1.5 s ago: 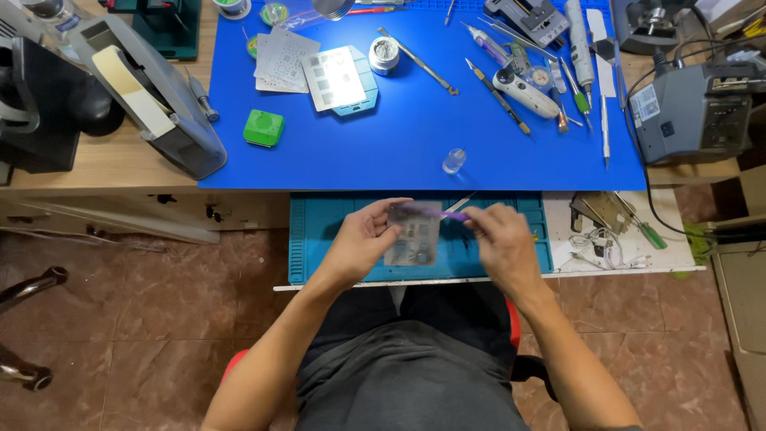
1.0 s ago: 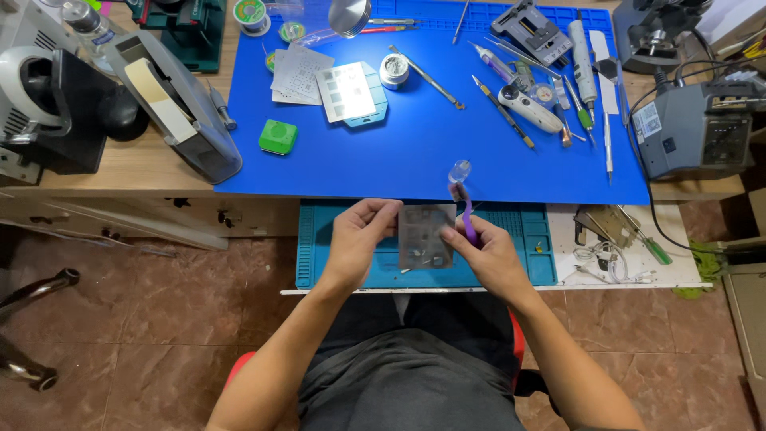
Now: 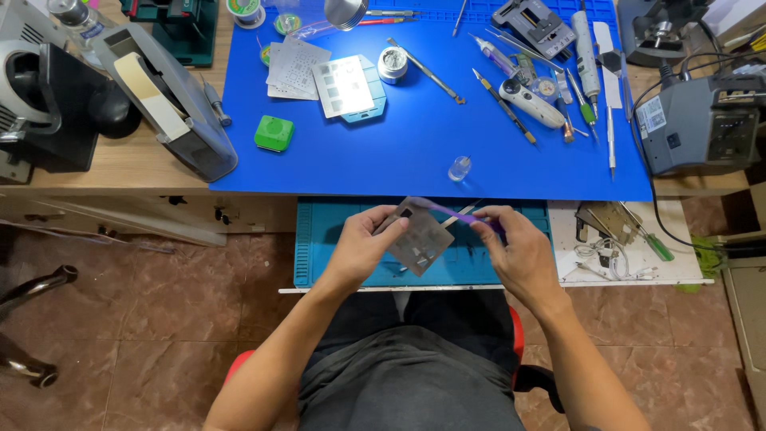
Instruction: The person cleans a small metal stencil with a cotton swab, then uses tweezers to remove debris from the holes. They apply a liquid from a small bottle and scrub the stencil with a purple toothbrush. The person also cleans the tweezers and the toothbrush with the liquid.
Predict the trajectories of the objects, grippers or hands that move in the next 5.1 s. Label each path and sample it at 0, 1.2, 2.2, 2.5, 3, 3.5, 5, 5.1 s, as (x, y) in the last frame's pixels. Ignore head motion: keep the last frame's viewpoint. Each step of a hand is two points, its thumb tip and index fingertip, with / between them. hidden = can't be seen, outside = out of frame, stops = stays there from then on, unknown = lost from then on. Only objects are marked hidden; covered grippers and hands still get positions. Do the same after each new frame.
square metal stencil: (415, 237) (411, 243) (407, 236) (414, 234) (422, 223) (428, 225) stops
purple toothbrush: (462, 218) (448, 225) (459, 214) (483, 201) (459, 187) (439, 227) (438, 226) (443, 223)
small clear bottle: (460, 169) (460, 169) (460, 169) (460, 169) (459, 174) (434, 199) (431, 199) (436, 194)
left hand: (411, 222)/(413, 210) (408, 230)/(412, 215) (402, 221)/(407, 206) (401, 221)/(404, 206) (391, 217)/(397, 206) (413, 231)/(414, 206) stops
right hand: (473, 222)/(476, 213) (455, 226)/(459, 222) (471, 216)/(472, 216) (494, 206)/(496, 203) (449, 186)/(464, 162) (446, 200)/(426, 191) (449, 197)/(429, 191) (445, 196)/(431, 185)

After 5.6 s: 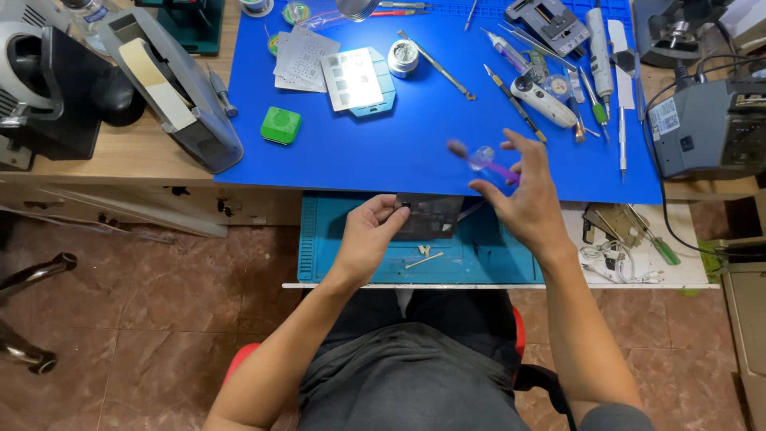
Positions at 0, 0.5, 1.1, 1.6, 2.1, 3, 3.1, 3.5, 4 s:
purple toothbrush: (497, 169) (469, 213) (461, 214) (463, 214) (469, 212) (462, 219) (458, 221) (452, 222) (461, 217)
left hand: (408, 211)/(413, 199) (415, 224)/(421, 209) (416, 224)/(423, 208) (414, 227)/(409, 214) (419, 223)/(424, 208) stops
right hand: (469, 180)/(507, 132) (476, 211)/(482, 212) (469, 212)/(476, 216) (472, 209)/(478, 216) (476, 208)/(481, 214) (473, 214)/(476, 226) (470, 213)/(471, 227) (457, 217)/(462, 225) (472, 213)/(475, 217)

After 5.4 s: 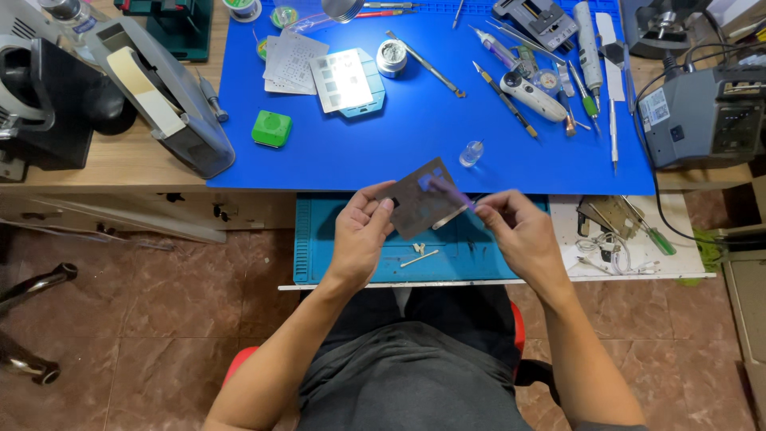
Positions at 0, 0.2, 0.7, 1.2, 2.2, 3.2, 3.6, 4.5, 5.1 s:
square metal stencil: (423, 198) (435, 209) (402, 177) (398, 173) (412, 179) (410, 176) (412, 178) (418, 183) (424, 188)
purple toothbrush: (467, 201) (489, 207) (457, 212) (442, 219) (440, 222) (437, 221) (440, 219) (445, 225) (441, 226)
small clear bottle: (472, 153) (472, 153) (472, 153) (472, 153) (472, 153) (472, 153) (472, 153) (443, 198) (436, 197)
left hand: (387, 204)/(392, 182) (405, 215)/(407, 191) (398, 213)/(396, 193) (391, 200)/(398, 186) (392, 202)/(407, 188) (390, 199)/(403, 187) (392, 200)/(404, 185) (396, 202)/(411, 190) (400, 205)/(414, 192)
right hand: (478, 208)/(478, 208) (468, 209)/(474, 202) (465, 217)/(459, 209) (447, 221)/(441, 221) (445, 222)/(442, 221) (438, 221)/(438, 218) (449, 214)/(451, 212) (455, 192)/(429, 182) (456, 191)/(429, 187)

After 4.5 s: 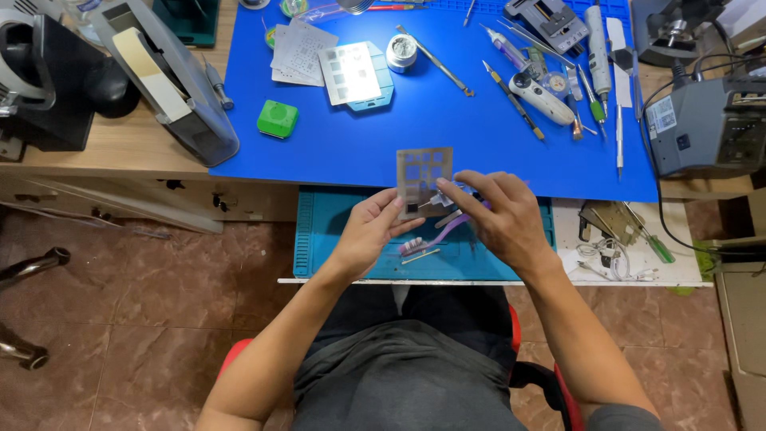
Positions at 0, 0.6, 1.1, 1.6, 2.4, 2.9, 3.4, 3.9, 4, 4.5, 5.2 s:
square metal stencil: (425, 181) (431, 186) (429, 184) (417, 177) (407, 169) (405, 168) (407, 172) (419, 181) (435, 194) (455, 224) (428, 221)
purple toothbrush: (451, 224) (447, 224) (447, 224) (498, 174) (438, 219) (455, 207) (464, 204) (509, 189) (528, 196) (515, 208) (475, 208)
small clear bottle: (450, 196) (443, 195) (441, 194) (484, 150) stops
left hand: (402, 199)/(417, 187) (406, 202)/(420, 189) (405, 200)/(420, 188) (405, 203)/(410, 184) (410, 209)/(408, 177) (408, 208)/(402, 171) (405, 210)/(399, 172) (408, 218)/(413, 177) (406, 213)/(429, 184) (398, 206)/(391, 215) (416, 221)/(413, 189)
right hand: (463, 191)/(437, 179) (464, 190)/(437, 184) (464, 190)/(436, 183) (476, 156)/(492, 138) (442, 220)/(439, 217) (460, 210)/(455, 208) (473, 207)/(468, 204) (506, 193)/(503, 184) (529, 190)/(494, 170) (492, 227)/(491, 192) (485, 210)/(472, 198)

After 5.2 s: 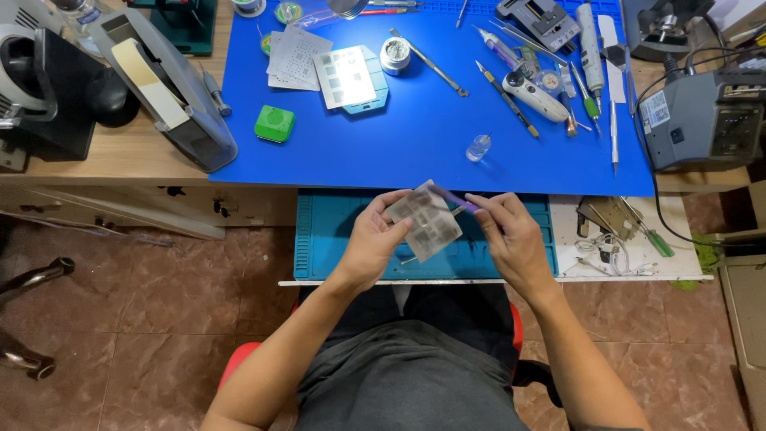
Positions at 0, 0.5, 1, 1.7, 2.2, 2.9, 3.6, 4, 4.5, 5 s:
square metal stencil: (424, 221) (426, 231) (417, 229) (420, 222) (419, 224) (426, 223) (444, 215) (441, 217) (425, 226) (427, 226)
purple toothbrush: (469, 207) (449, 221) (464, 212) (447, 219) (452, 209) (481, 205) (492, 207) (489, 207) (470, 216) (470, 216)
left hand: (412, 221)/(408, 190) (418, 229)/(424, 197) (404, 227)/(415, 194) (405, 222)/(417, 186) (404, 224)/(411, 189) (412, 220)/(418, 188) (388, 198)/(390, 206) (383, 190)/(393, 221) (414, 209)/(416, 202) (411, 209)/(403, 195)
right hand: (479, 209)/(466, 198) (455, 222)/(463, 223) (470, 215)/(476, 214) (450, 220)/(458, 224) (457, 211)/(467, 217) (450, 228)/(456, 209) (469, 217)/(471, 222) (467, 218)/(468, 223) (448, 226)/(451, 232) (451, 229)/(453, 233)

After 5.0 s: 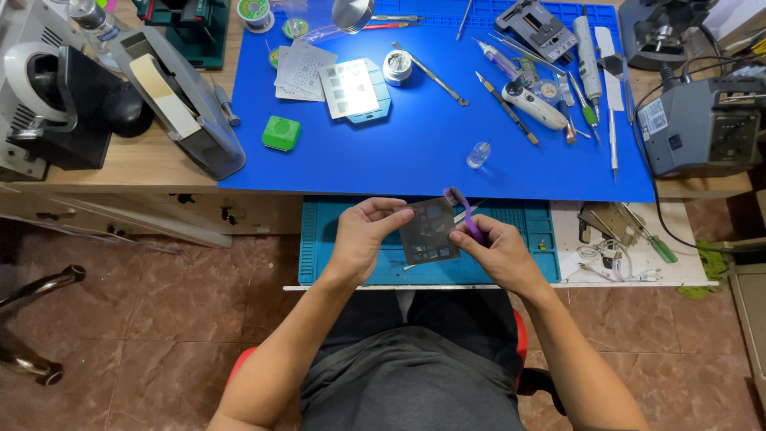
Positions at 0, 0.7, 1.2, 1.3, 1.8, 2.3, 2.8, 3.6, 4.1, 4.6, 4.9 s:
square metal stencil: (429, 231) (437, 231) (464, 207) (462, 209) (430, 238) (447, 223) (460, 233) stops
purple toothbrush: (470, 221) (481, 220) (513, 202) (511, 204) (469, 225) (489, 209) (513, 197) (477, 180) (444, 220) (449, 217) (454, 211)
small clear bottle: (479, 156) (479, 156) (479, 156) (479, 156) (479, 156) (479, 156) (479, 156) (479, 165) (441, 188) (442, 186) (447, 181)
tiny square chip: hidden hidden hidden hidden hidden (408, 221) (391, 198) (401, 195) (413, 203) stops
left hand: (412, 214)/(405, 201) (416, 217)/(409, 217) (401, 209)/(387, 232) (396, 222)/(413, 197) (371, 194)/(421, 200) (376, 191)/(417, 194) (368, 188)/(394, 168) (410, 204)/(411, 168) (418, 214)/(418, 166) (421, 216)/(419, 167) (418, 205)/(419, 171)
right hand: (452, 234)/(454, 238) (460, 228)/(459, 232) (490, 210)/(491, 215) (490, 210)/(489, 217) (455, 233)/(455, 238) (470, 219)/(470, 227) (494, 204)/(500, 193) (473, 163)/(480, 145) (458, 185)/(437, 180) (468, 181)/(442, 175) (465, 179)/(448, 169)

